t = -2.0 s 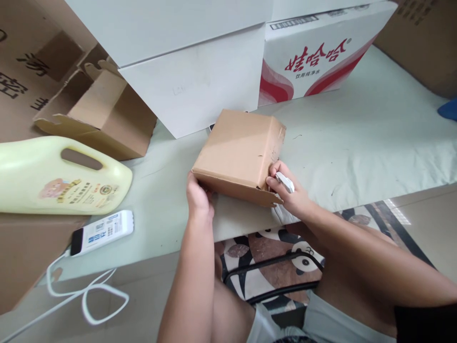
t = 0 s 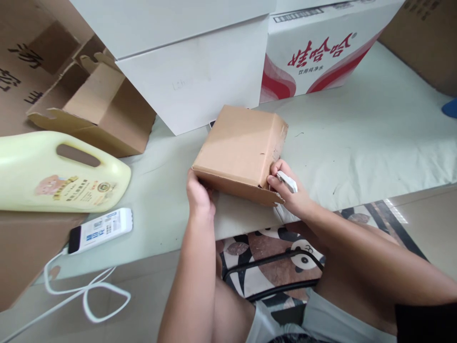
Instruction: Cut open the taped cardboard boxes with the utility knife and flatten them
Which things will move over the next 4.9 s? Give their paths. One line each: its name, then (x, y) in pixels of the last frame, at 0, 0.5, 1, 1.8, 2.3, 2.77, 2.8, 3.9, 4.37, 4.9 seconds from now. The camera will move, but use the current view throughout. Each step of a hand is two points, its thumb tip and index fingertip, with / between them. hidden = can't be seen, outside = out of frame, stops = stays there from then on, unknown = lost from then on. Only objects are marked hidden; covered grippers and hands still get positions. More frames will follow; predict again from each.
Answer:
small brown cardboard box: (240, 154) (240, 154) (240, 154) (241, 153) (254, 148) (261, 143) (262, 143) (218, 120) (233, 115) (234, 122)
white utility knife: (287, 181) (287, 181) (287, 181) (288, 179) (312, 160) (315, 159) (316, 160) (287, 174) (281, 177) (280, 224)
left hand: (194, 166)/(203, 166) (193, 165)/(203, 166) (194, 165)/(202, 166) (195, 164)/(202, 167) (207, 163)/(208, 166) (228, 184)/(228, 158) (230, 185)/(230, 159) (200, 163)/(198, 156) (237, 174)/(214, 148) (235, 169)/(187, 149)
right hand: (264, 175)/(275, 177) (265, 175)/(275, 178) (264, 175)/(276, 177) (265, 176)/(276, 176) (289, 155)/(302, 158) (291, 155)/(305, 153) (290, 155)/(304, 154) (272, 169)/(281, 166) (267, 173)/(278, 168) (259, 221)/(271, 212)

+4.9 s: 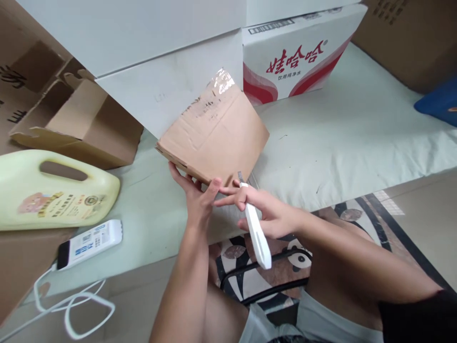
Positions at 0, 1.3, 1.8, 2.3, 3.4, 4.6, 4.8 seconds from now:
small brown cardboard box: (214, 131) (193, 132) (194, 137) (187, 142) hidden (199, 138) (201, 139)
white utility knife: (256, 229) (271, 204) (263, 216) (253, 234) (274, 228) (271, 216) (272, 215)
left hand: (216, 176)/(171, 159) (171, 181)/(197, 163) (174, 182)/(196, 169) (174, 180)/(193, 178) unknown
right hand: (236, 227)/(248, 217) (236, 195)/(235, 188) (229, 205)/(233, 200) (228, 211)/(233, 216) (240, 214)/(243, 215) (237, 207)/(243, 204) (238, 208)/(243, 204)

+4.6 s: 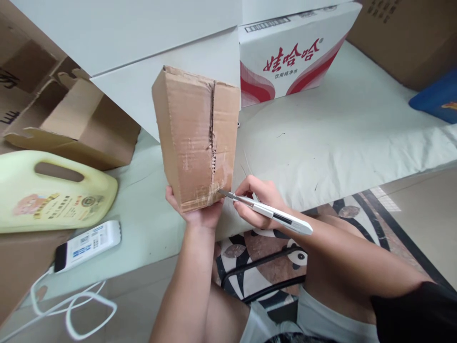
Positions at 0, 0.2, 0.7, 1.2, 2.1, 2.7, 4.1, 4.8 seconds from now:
small brown cardboard box: (197, 136) (199, 137) (204, 139) (208, 141) stops

